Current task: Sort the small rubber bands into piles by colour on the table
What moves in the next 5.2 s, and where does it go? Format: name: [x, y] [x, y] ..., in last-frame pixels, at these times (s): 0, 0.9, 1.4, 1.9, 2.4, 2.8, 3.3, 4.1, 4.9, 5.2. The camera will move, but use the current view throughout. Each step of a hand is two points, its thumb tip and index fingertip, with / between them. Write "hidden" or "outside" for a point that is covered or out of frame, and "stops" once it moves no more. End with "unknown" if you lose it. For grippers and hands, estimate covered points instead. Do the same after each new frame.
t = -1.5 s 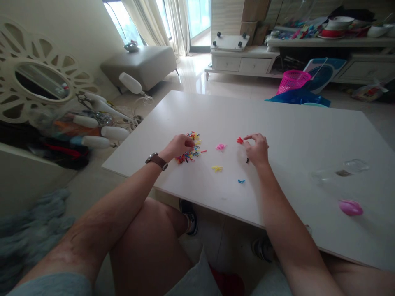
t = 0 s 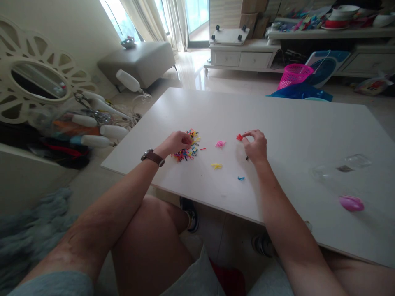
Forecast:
yellow rubber band: hidden hidden hidden [210, 154] [214, 154] [212, 156] [213, 158] [216, 164] hidden hidden
left hand: [191, 148]/[191, 146] [188, 149]/[192, 147] [190, 147]/[192, 145] [211, 151]/[214, 144] [218, 153]/[220, 141] [214, 152]/[217, 144] [214, 156]/[216, 151] [215, 164]/[217, 164] [187, 152]/[188, 150] [184, 159]/[187, 159]
right hand: [244, 138]/[242, 138] [243, 138]/[240, 138] [241, 138]/[238, 139] [216, 153]/[214, 152] [220, 151]/[217, 152] [244, 138]/[244, 139] [243, 137]/[242, 133] [244, 137]/[241, 135] stops

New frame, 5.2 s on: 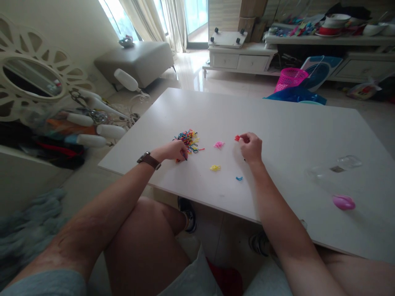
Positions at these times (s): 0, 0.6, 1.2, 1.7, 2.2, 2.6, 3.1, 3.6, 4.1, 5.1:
pink rubber band: hidden hidden [205, 151] [215, 145] [220, 144] [219, 144] hidden hidden hidden hidden
black rubber band: hidden hidden [207, 150] [225, 141] [237, 139] [243, 147] [245, 157] hidden hidden hidden
pinkish-red rubber band: [202, 149] [202, 149] [202, 149] [202, 149] [202, 149] [202, 149] [202, 149] [202, 149] [202, 149] [213, 151]
left hand: [183, 160]/[186, 160] [189, 153]/[187, 153] [205, 152]/[203, 150] [213, 148]/[213, 147] [218, 143]/[218, 140] [217, 147]/[221, 142] [201, 138]/[205, 134] [198, 154]/[201, 151] [195, 149]/[196, 149] [210, 151]/[212, 152]
right hand: [241, 139]/[239, 139] [241, 139]/[238, 139] [212, 153]/[212, 154] [227, 142]/[227, 144] [239, 138]/[238, 138] [246, 145]/[245, 146] [250, 157]/[249, 157] [248, 149]/[247, 149] [245, 148]/[245, 148] [218, 156]/[211, 154]

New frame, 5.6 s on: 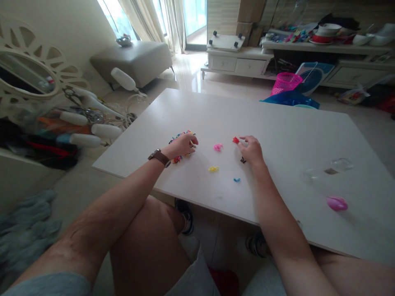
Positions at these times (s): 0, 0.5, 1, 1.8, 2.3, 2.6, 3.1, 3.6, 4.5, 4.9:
yellow rubber band: hidden hidden hidden hidden [199, 151] [206, 152] [212, 149] [197, 145] [212, 155] [213, 167]
light red rubber band: hidden hidden hidden hidden hidden [207, 150] [214, 150] [214, 150] [228, 146] [244, 144]
left hand: [194, 151]/[197, 146] [187, 154]/[191, 150] [185, 149]/[190, 147] [188, 148]/[191, 145] [199, 151]/[202, 147] [207, 152]/[210, 147] [213, 151]/[214, 146] [196, 148]/[199, 144] [212, 157]/[211, 156] [211, 166]/[212, 167]
right hand: [240, 143]/[238, 138] [239, 144]/[238, 141] [238, 143]/[238, 141] [238, 143]/[237, 142] [220, 149]/[219, 149] [211, 155]/[212, 155] [213, 153]/[215, 151] [213, 153]/[213, 150] [228, 141]/[230, 142] [245, 137]/[246, 139]

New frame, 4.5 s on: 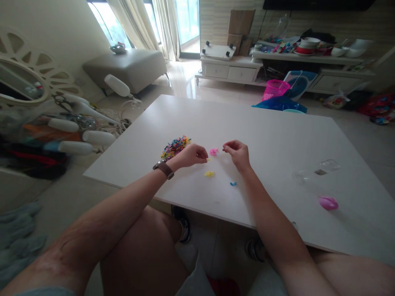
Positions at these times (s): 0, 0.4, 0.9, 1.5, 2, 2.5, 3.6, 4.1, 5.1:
yellow rubber band: [208, 160] [209, 172] hidden hidden hidden hidden hidden hidden hidden
light red rubber band: [223, 150] [239, 147] [236, 144] [238, 142] stops
black rubber band: hidden hidden hidden hidden hidden [208, 153] [241, 159] hidden hidden
small bunch of black rubber bands: [239, 163] [239, 163] [239, 163] [239, 163] [239, 163] [239, 163] [239, 163] [239, 162] [252, 155]
left hand: [208, 162]/[206, 161] [207, 170]/[208, 171] [196, 155]/[196, 155] [183, 154]/[184, 153] [183, 152]/[183, 154] [204, 154]/[204, 157] [207, 154]/[207, 156] [202, 155]/[204, 157] [199, 154]/[201, 155]
right hand: [223, 145]/[225, 146] [239, 141]/[240, 143] [235, 144]/[233, 141] [241, 143]/[238, 141] [242, 142]/[239, 141] [212, 155]/[211, 153] [243, 160]/[241, 159] [240, 165]/[234, 162] [256, 148]/[253, 151]

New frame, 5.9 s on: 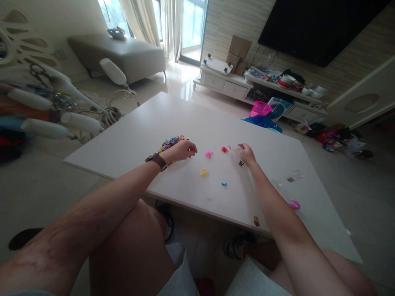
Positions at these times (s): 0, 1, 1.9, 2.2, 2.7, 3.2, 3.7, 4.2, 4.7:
yellow rubber band: hidden hidden [183, 144] [198, 154] [202, 172] hidden hidden hidden hidden
yellow rubber band: hidden hidden hidden hidden hidden hidden [184, 147] [193, 156] [203, 171]
left hand: [194, 155]/[196, 155] [178, 148]/[179, 147] [182, 145]/[183, 146] [195, 154]/[195, 154] [201, 170]/[205, 167] [182, 151]/[185, 149] [182, 149]/[183, 150] [191, 156]/[191, 155] [200, 168]/[203, 166]
right hand: [239, 147]/[237, 148] [236, 154]/[235, 152] [231, 155]/[230, 154] [229, 155]/[228, 154] [227, 155]/[226, 155] stops

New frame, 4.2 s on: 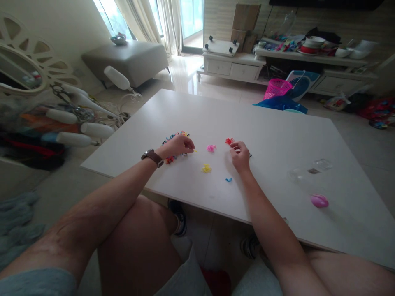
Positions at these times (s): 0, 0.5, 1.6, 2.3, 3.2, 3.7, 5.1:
yellow rubber band: [195, 151] [206, 166] hidden hidden hidden hidden hidden
black rubber band: hidden hidden [200, 151] [225, 150] [246, 155] hidden hidden
blue rubber band: hidden hidden hidden hidden hidden [184, 151] [205, 153]
left hand: [193, 151]/[194, 151] [202, 163]/[206, 161] [198, 153]/[198, 155] [207, 158]/[208, 156] [198, 153]/[200, 153] [186, 145]/[186, 145] [203, 154]/[204, 151]
right hand: [231, 149]/[230, 148] [231, 149]/[230, 148] [222, 150]/[223, 150] [227, 152]/[228, 152] [247, 154]/[247, 153] [245, 156]/[246, 156] [217, 154]/[217, 153]

